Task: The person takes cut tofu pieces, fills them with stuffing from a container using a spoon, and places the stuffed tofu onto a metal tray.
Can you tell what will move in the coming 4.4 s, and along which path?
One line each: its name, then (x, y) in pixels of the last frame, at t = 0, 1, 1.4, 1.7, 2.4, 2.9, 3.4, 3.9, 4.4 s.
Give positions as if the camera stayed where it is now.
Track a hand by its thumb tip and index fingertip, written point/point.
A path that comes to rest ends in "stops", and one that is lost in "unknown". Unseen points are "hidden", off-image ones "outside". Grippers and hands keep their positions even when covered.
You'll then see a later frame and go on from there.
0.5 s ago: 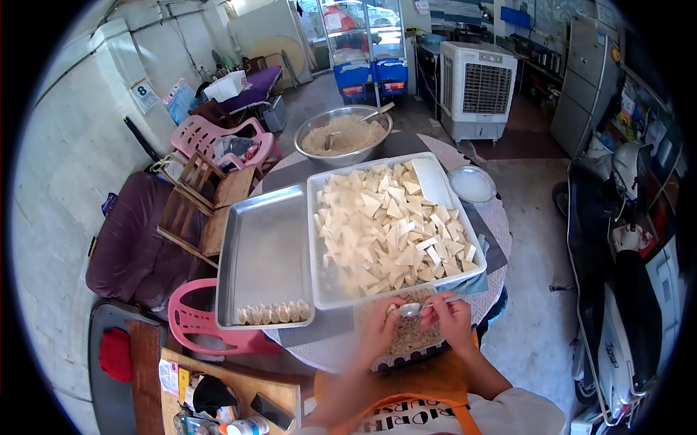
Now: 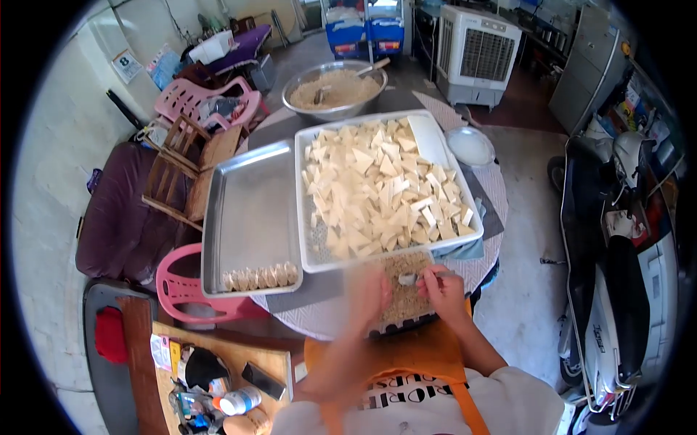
metal spoon: (417, 279) (424, 275) (423, 274) (399, 275) (418, 276) (411, 280) stops
stuffed tofu piece: (383, 277) (379, 279) (380, 286) (383, 286) hidden hidden hidden (219, 279) (218, 254)
left hand: (379, 267)/(389, 286) (378, 265)/(393, 266) (375, 268)/(389, 272) (364, 262)/(389, 266) (368, 262)/(381, 285) (349, 264)/(350, 275) (215, 260)/(214, 254) (219, 281)/(221, 274) (215, 253)/(216, 244)
right hand: (427, 273)/(423, 276) (438, 271)/(432, 271) (443, 268)/(435, 268) (415, 273)/(408, 274) (433, 272)/(427, 272) (423, 276)/(417, 277) stops

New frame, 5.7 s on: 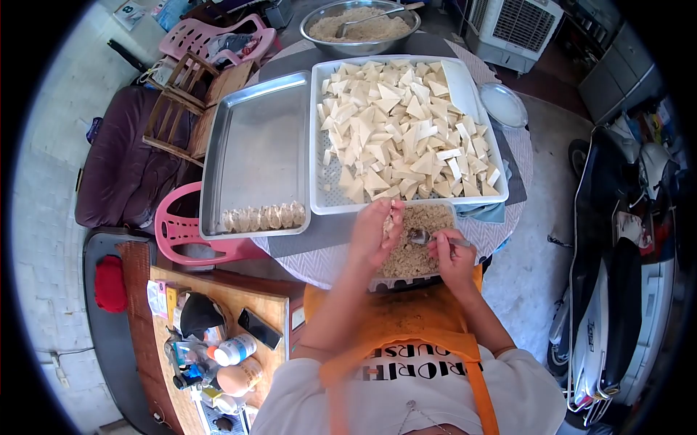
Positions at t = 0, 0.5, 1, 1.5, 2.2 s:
metal spoon: (429, 237) (431, 238) (452, 227) (457, 228) (443, 232)
stuffed tofu piece: (389, 223) (403, 221) (418, 219) (407, 216) (390, 214)
left hand: (384, 195)/(391, 215) (380, 198)/(386, 225) (423, 228)/(423, 204) (411, 222)/(408, 203) (393, 208)/(402, 212)
right hand: (440, 236)/(435, 237) (443, 236)/(438, 236) (469, 221)/(458, 223) (478, 223)/(469, 223) (451, 229)/(448, 230)

